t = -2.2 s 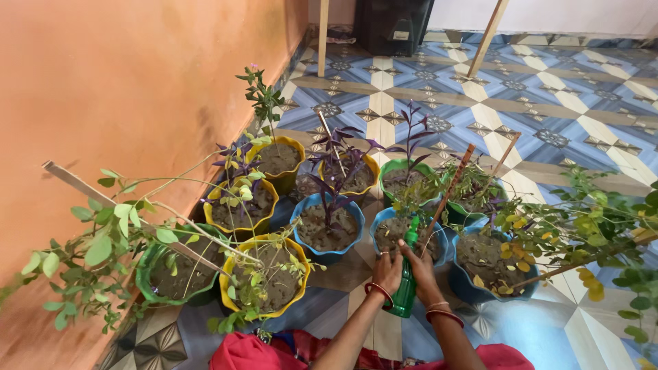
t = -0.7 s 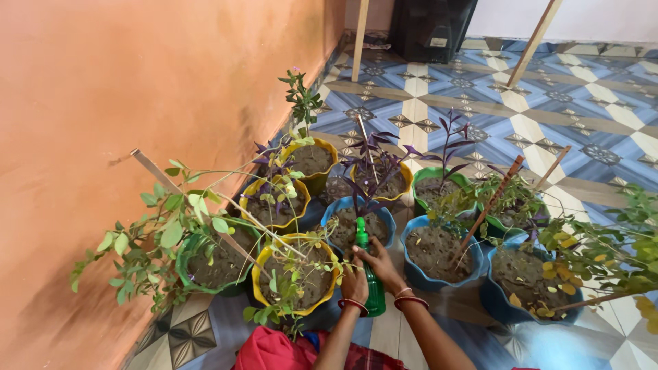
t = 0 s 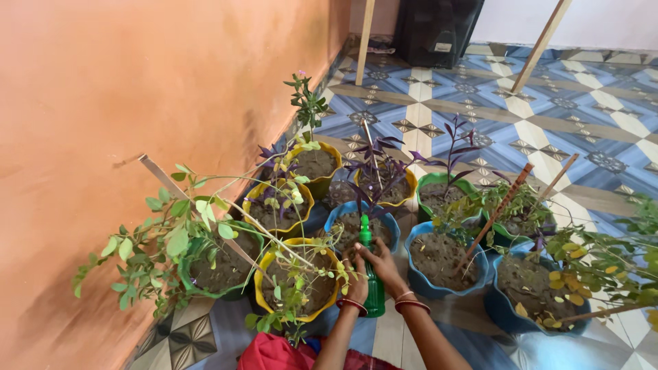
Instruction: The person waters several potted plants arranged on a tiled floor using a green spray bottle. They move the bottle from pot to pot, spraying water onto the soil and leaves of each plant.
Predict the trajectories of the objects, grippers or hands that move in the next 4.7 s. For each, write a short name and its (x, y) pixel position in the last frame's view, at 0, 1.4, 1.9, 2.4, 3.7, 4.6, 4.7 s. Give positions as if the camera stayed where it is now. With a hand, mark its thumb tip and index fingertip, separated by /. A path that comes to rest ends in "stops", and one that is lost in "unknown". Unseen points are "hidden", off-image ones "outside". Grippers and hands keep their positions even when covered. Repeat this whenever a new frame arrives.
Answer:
green spray bottle: (370, 270) (372, 271) (371, 283) (353, 306) (343, 322) (349, 270) (346, 263)
left hand: (359, 254)/(355, 247) (363, 254)/(355, 250) (361, 270)/(352, 260) (340, 294)/(327, 287) (326, 310)/(313, 297) (336, 258)/(330, 251) (335, 250)/(331, 246)
right hand: (359, 247)/(363, 243) (361, 248)/(365, 243) (360, 261)/(371, 248) (338, 288)/(337, 272) (323, 302)/(329, 281) (341, 249)/(343, 237) (335, 243)/(332, 228)

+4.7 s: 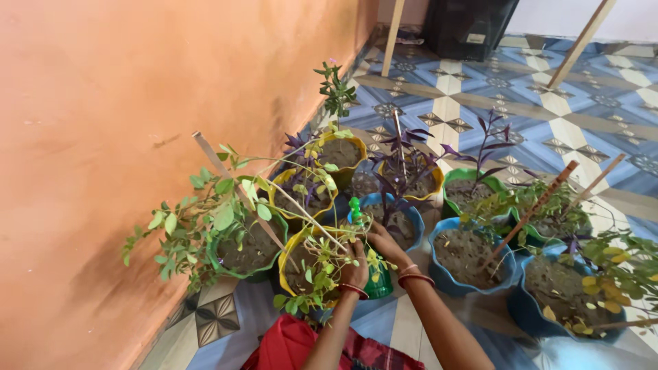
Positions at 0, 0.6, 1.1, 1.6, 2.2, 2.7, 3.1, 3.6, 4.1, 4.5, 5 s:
green spray bottle: (369, 253) (353, 223) (343, 211) (342, 211) (343, 211) (343, 211) (343, 212) (342, 211) (352, 201) (360, 182) (356, 176)
left hand: (359, 239)/(354, 236) (341, 215)/(335, 210) (334, 205)/(327, 199) (333, 206)/(327, 205) (335, 206)/(330, 203) (334, 207)/(331, 205) (335, 205)/(327, 201) (332, 205)/(331, 208) (344, 194)/(330, 192) (348, 169)/(340, 181) (344, 165)/(328, 169)
right hand: (360, 233)/(356, 218) (343, 202)/(348, 190) (332, 194)/(332, 182) (326, 194)/(326, 190) (329, 196)/(323, 191) (331, 196)/(328, 191) (331, 195)/(330, 192) (331, 197)/(330, 189) (339, 182)/(352, 181) (348, 160)/(359, 161) (344, 157)/(348, 160)

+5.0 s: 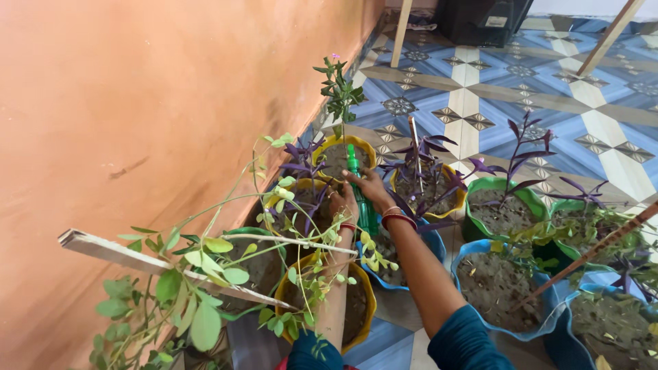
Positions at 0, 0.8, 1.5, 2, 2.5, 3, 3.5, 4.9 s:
green spray bottle: (360, 194) (361, 194) (374, 232) (390, 269) (398, 293) stops
left hand: (346, 181)/(327, 184) (348, 182)/(331, 184) (358, 216)/(351, 216) (371, 249)/(373, 240) (404, 270)/(387, 268) (406, 272)/(393, 263) stops
right hand: (345, 174)/(351, 175) (347, 174)/(355, 171) (357, 211)/(359, 210) (377, 245)/(381, 243) (392, 267)/(393, 259) (399, 266)/(398, 258) (396, 267)/(398, 260) (394, 269)/(397, 259)

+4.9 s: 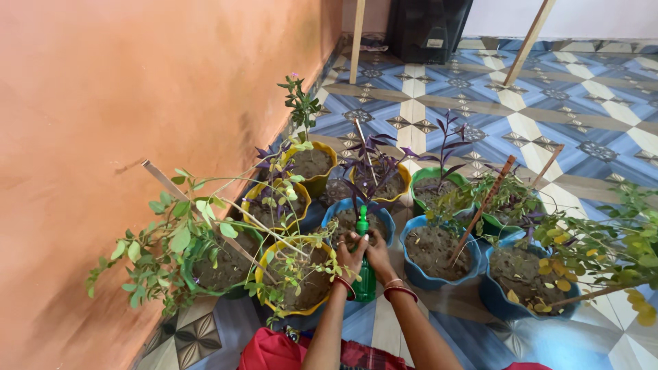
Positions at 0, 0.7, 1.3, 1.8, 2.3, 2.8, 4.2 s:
green spray bottle: (363, 258) (363, 260) (397, 236) (399, 209) (400, 208) (399, 207) (412, 241)
left hand: (366, 238)/(355, 234) (368, 241)/(350, 241) (406, 214)/(384, 217) (402, 186)/(385, 199) (403, 185)/(387, 198) (403, 184)/(386, 191) (417, 217)/(394, 220)
right hand: (358, 237)/(361, 231) (358, 239)/(361, 233) (393, 214)/(394, 210) (394, 187)/(391, 189) (397, 185)/(393, 187) (394, 186)/(390, 189) (408, 218)/(410, 214)

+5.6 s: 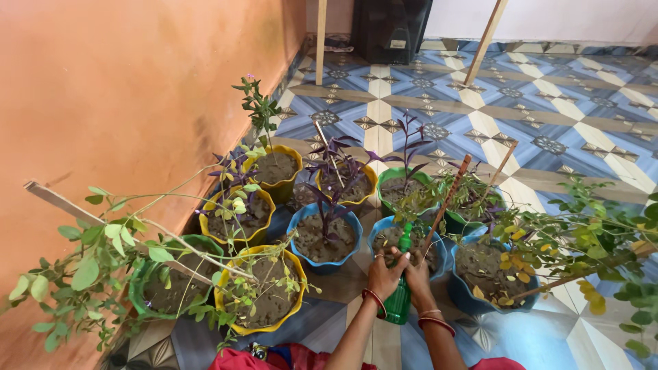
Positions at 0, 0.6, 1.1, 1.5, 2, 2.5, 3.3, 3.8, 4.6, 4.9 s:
green spray bottle: (399, 279) (399, 277) (398, 276) (388, 264) (375, 226) (385, 200) (390, 198) (389, 197) (381, 234) (393, 269)
left hand: (408, 257)/(392, 253) (407, 256)/(390, 258) (409, 258)/(385, 250) (404, 264)/(379, 230) (383, 223)/(366, 207) (391, 198)/(369, 189) (397, 196)/(373, 183) (396, 196)/(373, 183) (392, 233)/(374, 221) (407, 271)/(387, 250)
right hand: (397, 252)/(401, 250) (395, 253)/(398, 251) (396, 250)/(403, 245) (387, 246)/(390, 234) (371, 211)/(381, 204) (382, 183)/(376, 186) (392, 182)/(385, 180) (388, 182)/(382, 184) (376, 221)/(380, 213) (388, 252)/(395, 240)

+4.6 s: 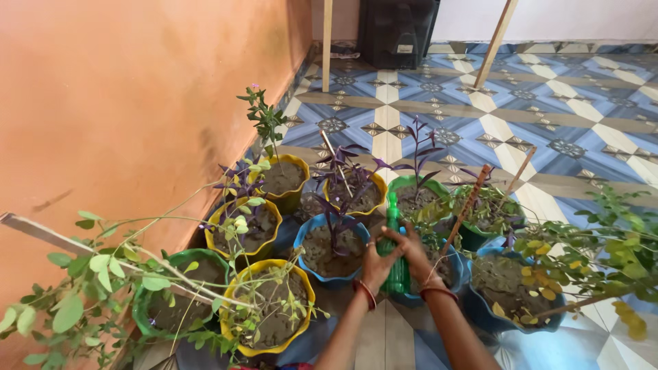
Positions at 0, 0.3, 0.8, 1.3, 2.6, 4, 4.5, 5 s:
green spray bottle: (394, 248) (407, 286) (415, 299) (414, 302) (455, 337) (493, 339) (480, 334) (476, 310)
left hand: (406, 248)/(385, 234) (422, 290)/(401, 266) (431, 304)/(406, 277) (433, 308)/(406, 282) (475, 347)/(448, 310) (511, 347)/(486, 319) (499, 339)/(471, 315) (496, 312)/(463, 295)
right hand: (388, 235)/(392, 225) (402, 268)/(408, 255) (410, 280)/(416, 265) (411, 283)/(414, 268) (451, 315)/(457, 302) (496, 315)/(506, 304) (481, 310)/(486, 305) (477, 287)/(478, 282)

